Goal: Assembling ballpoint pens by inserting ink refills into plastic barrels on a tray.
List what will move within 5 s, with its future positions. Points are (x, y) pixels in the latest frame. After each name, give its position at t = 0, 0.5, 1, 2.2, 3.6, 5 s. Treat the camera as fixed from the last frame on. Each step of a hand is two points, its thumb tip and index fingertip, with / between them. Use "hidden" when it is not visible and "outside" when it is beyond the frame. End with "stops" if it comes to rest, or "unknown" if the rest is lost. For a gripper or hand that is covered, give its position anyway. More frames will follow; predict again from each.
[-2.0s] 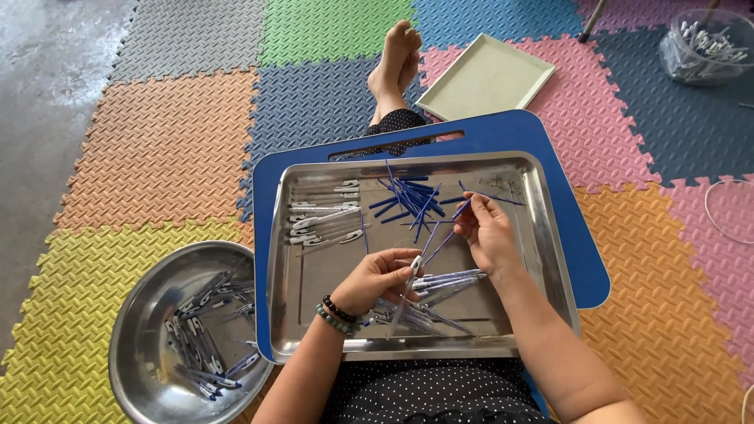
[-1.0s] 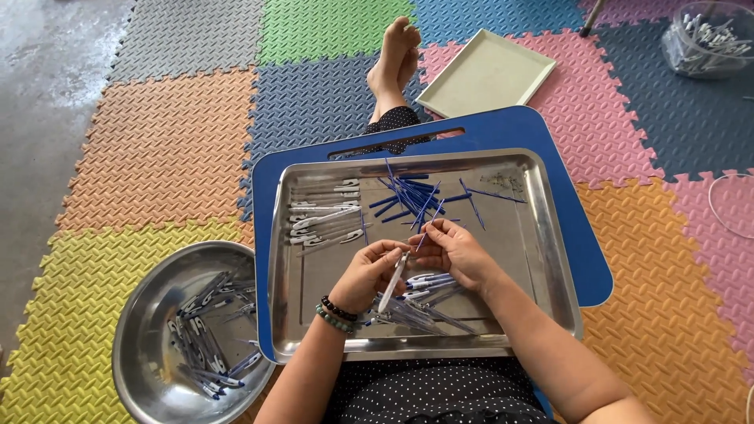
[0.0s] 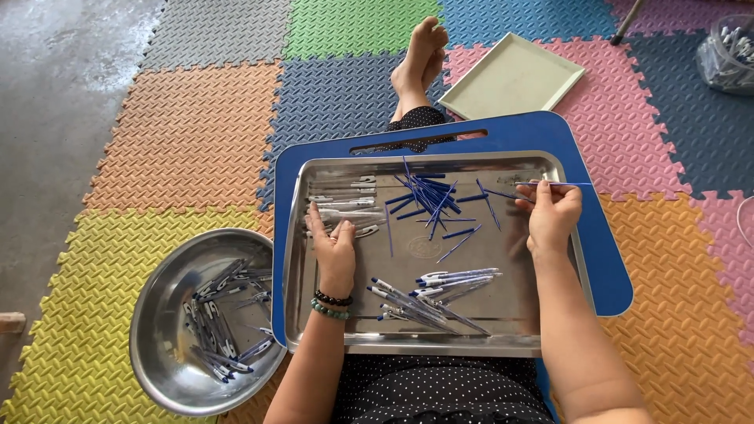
thin blue refill rod: (556, 184) (465, 186) (438, 211) (474, 239) (466, 207) (442, 242)
clear pen with white clip: hidden hidden hidden (416, 301) (422, 255) (420, 250)
left hand: (346, 223)/(308, 204) (340, 232)/(356, 203) (338, 227)/(343, 203) (404, 291)/(406, 278) (416, 248)/(407, 220) (419, 247)/(408, 220)
right hand: (547, 179)/(552, 183) (471, 196)/(463, 187) (441, 218)/(440, 211) (474, 249)/(475, 247) (447, 216)/(446, 213) (418, 243)/(420, 238)

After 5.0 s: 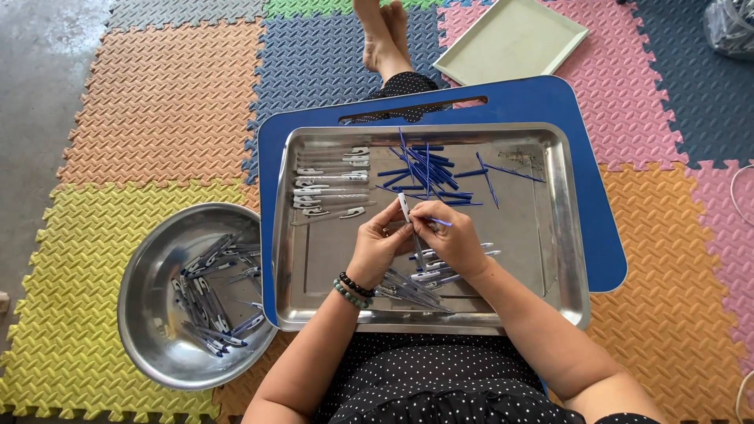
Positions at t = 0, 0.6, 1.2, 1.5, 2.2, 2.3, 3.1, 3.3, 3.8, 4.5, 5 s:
thin blue refill rod: (434, 220) (431, 204) (484, 176) (435, 194) (540, 134) (542, 131) (534, 268) (542, 267) (530, 176) (464, 195) (458, 197)
clear pen with white clip: (411, 228) (426, 249) (426, 272) (422, 264) (353, 214) (345, 215) (338, 232) stops
clear pen with white clip: hidden hidden hidden hidden (451, 244) (451, 244) (451, 244) (451, 245) (439, 242) (414, 233) (408, 240)
left hand: (410, 226)/(399, 198) (424, 245)/(425, 218) (426, 263)/(434, 225) (423, 255)/(427, 217) (346, 218)/(363, 210) (339, 218)/(354, 211) (394, 253)/(398, 245) (417, 265)/(417, 251) (407, 246)/(409, 237) (397, 207)/(403, 198) (395, 214)/(401, 205)
right hand: (408, 221)/(411, 216) (425, 199)/(429, 211) (500, 161)/(488, 166) (444, 187)/(440, 200) (521, 141)/(527, 143) (527, 138)/(532, 140) (552, 278)/(550, 269) (562, 290)/(560, 270) (530, 186)/(538, 177) (443, 197)/(441, 188) (440, 201)/(438, 198)

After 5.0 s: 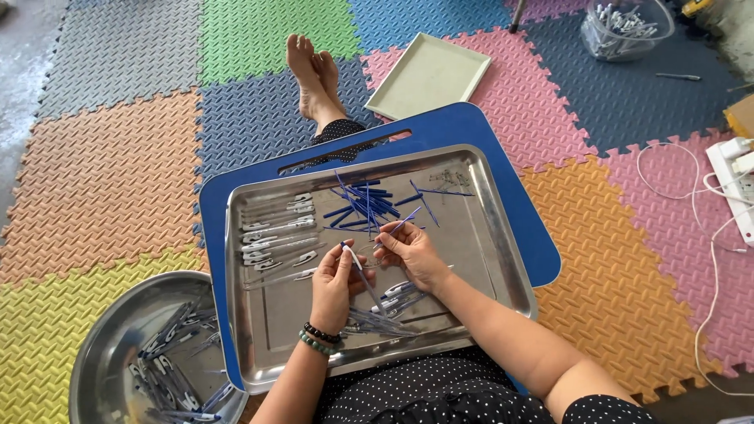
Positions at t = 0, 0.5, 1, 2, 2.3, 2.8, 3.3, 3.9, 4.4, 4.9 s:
thin blue refill rod: (399, 226) (386, 227) (388, 228) (387, 223) (390, 222) (396, 232) (398, 238) (397, 246) (394, 251) (389, 232)
left hand: (344, 252)/(350, 242) (362, 259)/(358, 242) (356, 257)/(356, 238) (364, 258)/(372, 245) (364, 261)/(369, 245) (363, 263)/(359, 245) stops
right hand: (383, 233)/(382, 230) (372, 238)/(371, 238) (377, 237)/(374, 242) (379, 240)/(374, 244) (381, 241)/(375, 242) (381, 244)/(380, 241) (369, 253)/(372, 248) (369, 260)/(372, 253) (366, 264)/(370, 257) (385, 255)/(390, 214)

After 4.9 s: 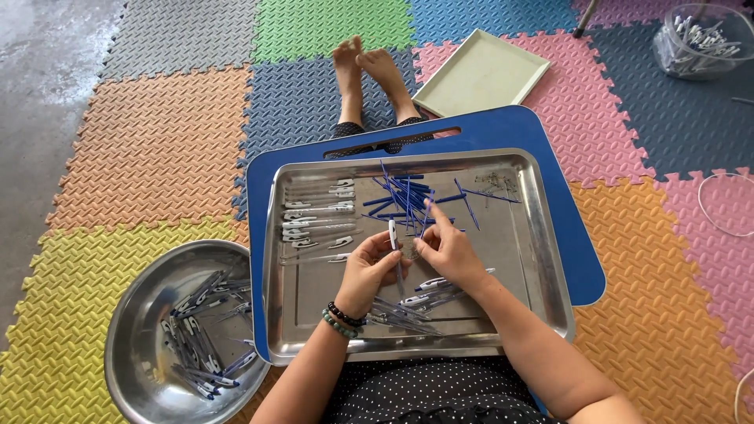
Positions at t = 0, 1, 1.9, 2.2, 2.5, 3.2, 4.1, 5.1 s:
thin blue refill rod: (424, 221) (434, 225) (407, 234) (409, 242) (412, 239) (449, 201) (523, 163) (444, 239)
clear pen with white clip: (397, 257) (412, 284) (401, 281) (391, 270) (380, 276) (392, 260) (318, 249) (316, 254)
left hand: (397, 253)/(392, 233) (412, 282)/(416, 258) (400, 261)/(407, 246) (390, 251)/(401, 250) (383, 252)/(394, 249) (378, 240)/(378, 238) (319, 254)/(309, 249) (359, 301)/(359, 295)
right hand: (418, 245)/(427, 204) (446, 204)/(434, 208) (409, 235)/(404, 246) (413, 233)/(400, 246) (425, 224)/(416, 221) (447, 202)/(443, 203) (511, 166)/(510, 168) (451, 252)/(448, 250)

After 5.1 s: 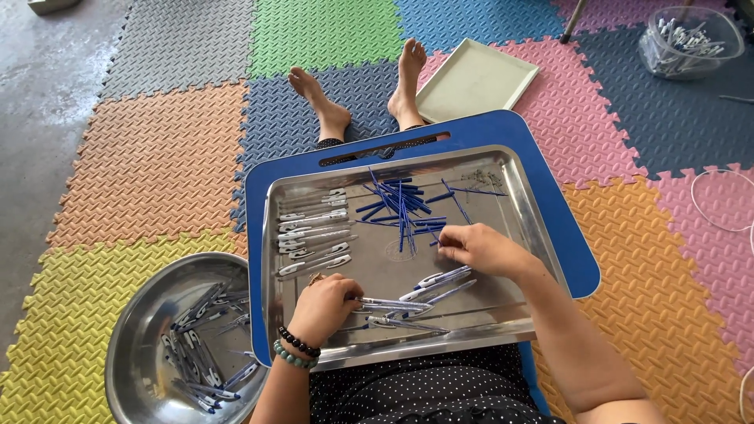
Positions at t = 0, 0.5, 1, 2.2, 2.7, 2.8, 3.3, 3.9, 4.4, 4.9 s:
thin blue refill rod: (438, 241) (428, 216) (421, 225) (433, 234) (427, 248) (426, 251) (418, 226) (456, 201) (411, 237) (412, 244)
clear pen with white clip: (392, 303) (405, 277) (398, 267) (401, 259) (402, 260) (402, 260) (405, 258) (409, 278) (403, 280) (391, 262)
blue pen plunger: hidden hidden hidden hidden hidden hidden (417, 223) (445, 238) stops
left hand: (357, 305)/(357, 300) (383, 261)/(385, 244) (397, 247)/(387, 226) (397, 253)/(400, 230) (399, 255)/(397, 232) (399, 256)/(397, 232) (401, 257)/(405, 235) (406, 279)/(416, 250) (400, 263)/(409, 243) (390, 251)/(403, 246)
right hand: (446, 254)/(442, 252) (426, 223)/(423, 228) (417, 228)/(414, 234) (405, 246)/(407, 239) (404, 254)/(402, 245) (405, 255)/(400, 244) (423, 218)/(415, 215) (473, 189)/(460, 187) (414, 237)/(408, 248) (417, 231)/(405, 244)

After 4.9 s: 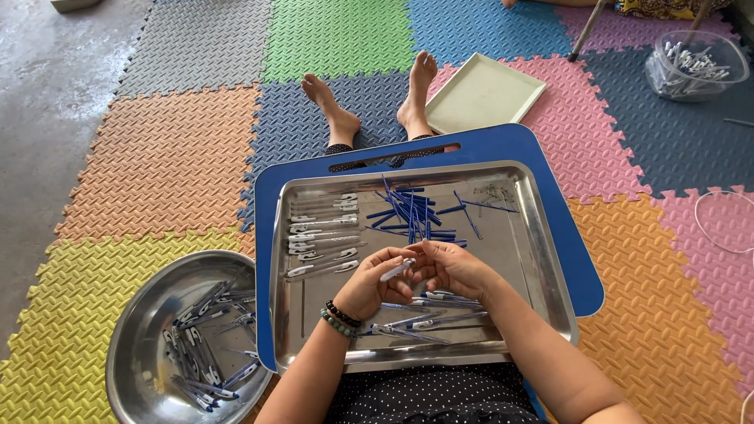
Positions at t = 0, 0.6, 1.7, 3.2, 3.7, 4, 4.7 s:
thin blue refill rod: (418, 252) (415, 250) (524, 177) (445, 217) (441, 240) (438, 245) (431, 263)
clear pen with white clip: (397, 270) (383, 279) (332, 197) hidden hidden hidden hidden
clear pen with white clip: hidden hidden (386, 302) (402, 274) (402, 270) (408, 272) (409, 269)
left hand: (396, 258)/(410, 254) (390, 257)/(405, 246) (329, 199)/(339, 190) (399, 278)/(392, 262) (394, 247)/(399, 235) (399, 252)/(402, 237) (402, 250)/(401, 235)
right hand: (424, 240)/(411, 252) (429, 236)/(415, 238) (514, 177)/(516, 179) (437, 230)/(438, 231) (417, 250)/(420, 247) (412, 257)/(416, 250) (408, 263)/(408, 255)

